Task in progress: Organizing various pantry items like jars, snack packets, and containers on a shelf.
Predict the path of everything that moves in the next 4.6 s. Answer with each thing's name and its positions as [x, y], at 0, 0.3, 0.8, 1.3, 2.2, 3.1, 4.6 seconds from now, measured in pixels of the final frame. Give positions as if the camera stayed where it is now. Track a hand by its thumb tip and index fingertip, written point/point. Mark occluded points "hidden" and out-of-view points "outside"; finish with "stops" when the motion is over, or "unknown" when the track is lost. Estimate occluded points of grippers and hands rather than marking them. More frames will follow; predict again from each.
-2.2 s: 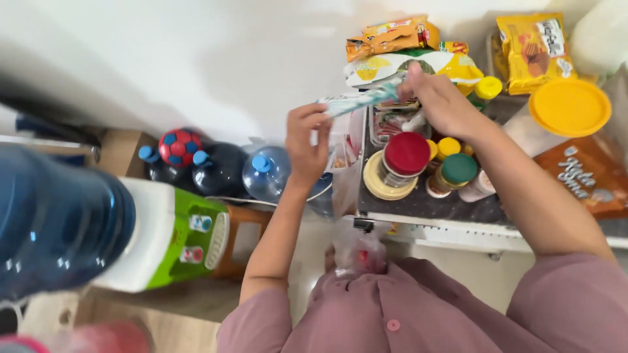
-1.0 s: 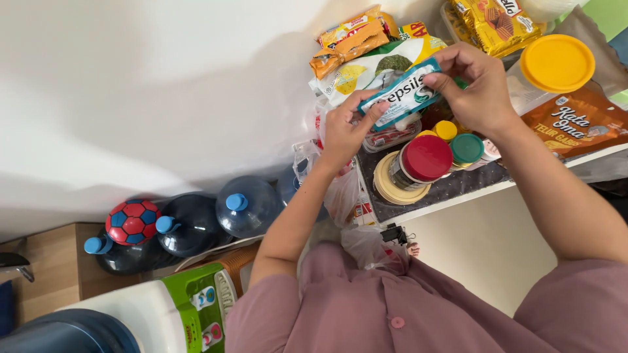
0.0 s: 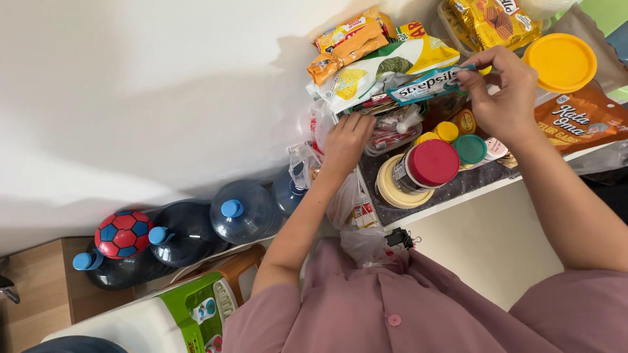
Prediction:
teal Strepsils packet: [430, 86] [428, 90] [440, 93] [436, 99] [463, 75] [452, 82] [433, 88]
left hand: [374, 120]/[368, 122] [381, 124]/[376, 119] [369, 131]/[374, 127] [371, 139]/[372, 130] [373, 152]/[369, 150] [373, 148]/[370, 147] [368, 142]/[370, 125]
right hand: [461, 68]/[466, 68] [460, 74]/[469, 74] [472, 80]/[481, 79] [469, 86]/[477, 83] [497, 59]/[505, 43] [482, 65]/[486, 55] [461, 75]/[452, 68]

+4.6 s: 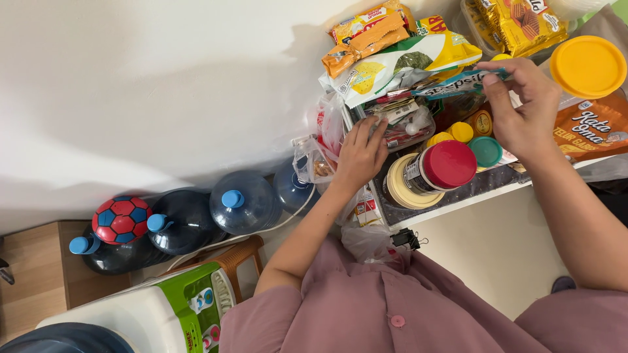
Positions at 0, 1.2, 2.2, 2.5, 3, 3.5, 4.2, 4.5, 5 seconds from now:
teal Strepsils packet: [457, 85] [437, 89] [446, 72] [417, 89] [454, 78] [435, 94] [424, 101] [427, 97] [432, 88]
orange snack packet: [367, 45] [367, 45] [367, 45] [367, 45] [367, 45] [367, 45] [366, 41] [379, 34] [378, 33]
left hand: [383, 138]/[386, 121] [389, 144]/[389, 121] [387, 133]/[375, 97] [381, 131]/[371, 91] [380, 129]/[372, 88] [379, 123]/[375, 117] [353, 97]/[320, 60] [361, 96]/[341, 54] [392, 139]/[391, 116]
right hand: [489, 73]/[480, 66] [464, 83]/[457, 74] [473, 68]/[465, 58] [444, 87]/[435, 80] [487, 67]/[477, 61] [458, 89]/[450, 82] [447, 98]/[439, 91] [455, 94]/[444, 90] [458, 78]/[456, 72]

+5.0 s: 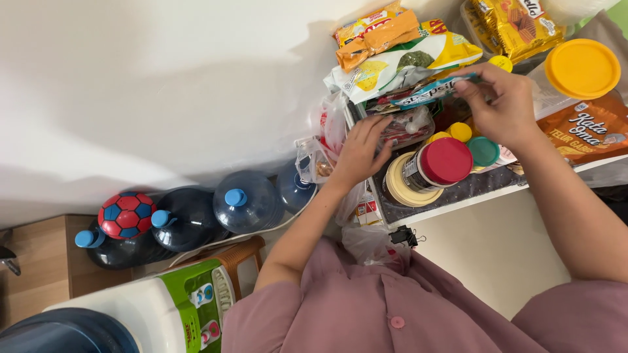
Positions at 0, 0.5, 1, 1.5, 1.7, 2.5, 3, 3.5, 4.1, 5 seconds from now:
teal Strepsils packet: [432, 92] [426, 97] [409, 115] [407, 118] [410, 113] [423, 97] [420, 107] [421, 100] [428, 98] [417, 110]
left hand: [392, 141]/[392, 119] [394, 142]/[395, 118] [395, 145]/[400, 126] [395, 147]/[403, 128] [395, 147]/[404, 127] [394, 121]/[386, 122] [389, 115]/[383, 121] [407, 130]/[409, 119] [407, 138]/[407, 135] [409, 139]/[411, 134]
right hand: [457, 83]/[455, 77] [450, 88]/[447, 82] [440, 101]/[423, 99] [435, 104]/[426, 107] [438, 104]/[434, 101] [451, 85]/[441, 83] [451, 95]/[440, 96] [456, 86]/[445, 86] [465, 87]/[454, 88] [429, 105]/[428, 103]

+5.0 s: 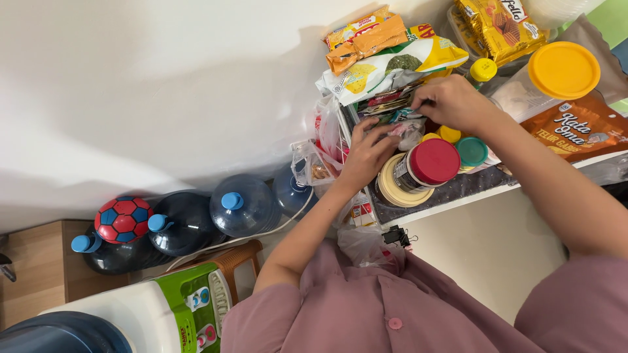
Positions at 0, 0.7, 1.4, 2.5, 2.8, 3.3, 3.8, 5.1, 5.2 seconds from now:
green and white seasoning sachet: hidden hidden hidden [392, 115] [391, 116] [405, 98] [408, 120] [442, 104] [421, 108]
left hand: [398, 143]/[400, 138] [388, 134]/[384, 117] [391, 142]/[396, 127] [388, 144]/[402, 131] stops
right hand: [417, 110]/[416, 108] [406, 113]/[404, 112] [420, 126]/[411, 128] [405, 117]/[410, 119] [404, 114]/[406, 114] [434, 79]/[430, 75] [450, 118]/[435, 118] [472, 81]/[464, 77] [459, 79]/[444, 82]

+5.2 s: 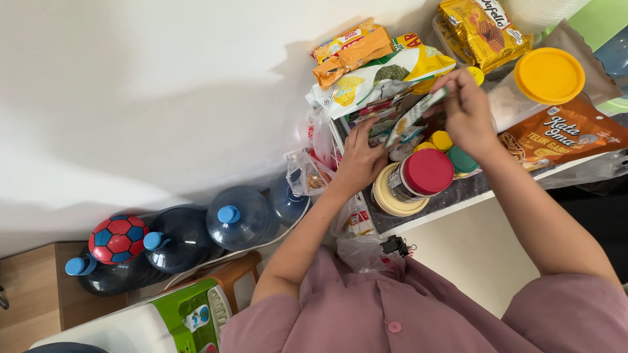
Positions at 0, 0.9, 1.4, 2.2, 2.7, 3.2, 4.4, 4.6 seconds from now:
green and white seasoning sachet: [416, 116] [387, 124] [388, 123] [376, 126] hidden hidden hidden hidden
white, yellow and green snack bag: [381, 79] [381, 79] [381, 79] [387, 74] [377, 77] [380, 54] [376, 64] [376, 68]
orange snack packet: [353, 56] [353, 56] [353, 56] [364, 48] [354, 47] [365, 26] [368, 31] [368, 35]
left hand: [387, 150]/[401, 136] [383, 150]/[397, 138] [375, 131]/[371, 127] [337, 104]/[341, 69] [338, 86]/[350, 51] [347, 68]/[364, 29] [303, 91]/[310, 95] [313, 80]/[337, 81]
right hand: [452, 85]/[437, 89] [406, 117]/[399, 113] [400, 123]/[403, 119] [406, 118]/[402, 122] [369, 104]/[369, 38] [378, 77]/[373, 14] [378, 86]/[379, 9] [381, 96]/[381, 16]

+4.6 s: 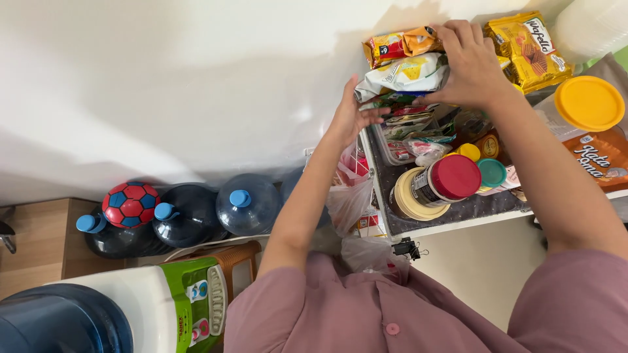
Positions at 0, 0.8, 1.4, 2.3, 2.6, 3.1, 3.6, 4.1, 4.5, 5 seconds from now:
white, yellow and green snack bag: [420, 74] [421, 75] [426, 69] [432, 71] [428, 72] [433, 65] [430, 59] [434, 54] stops
orange snack packet: [418, 40] [429, 40] [441, 38] [441, 38] [432, 37] [448, 31] [450, 25] [455, 23] stops
yellow and red snack packet: [387, 48] [389, 46] [386, 45] [386, 45] [387, 44] [402, 34] [405, 26] [407, 22] stops
left hand: [355, 76]/[377, 83] [388, 109]/[367, 62] [383, 88]/[373, 73] [391, 94]/[374, 71] [379, 85]/[373, 57] [377, 62]/[390, 45] [384, 49]/[396, 37] [361, 40]/[369, 35] [364, 71]/[377, 50] [367, 101]/[392, 85]
right hand: [419, 102]/[435, 24] [428, 93]/[448, 17] [416, 86]/[423, 93] [425, 109]/[424, 86] [415, 103]/[424, 30] [421, 93]/[449, 18] [418, 86]/[456, 12] [424, 78]/[463, 17] stops

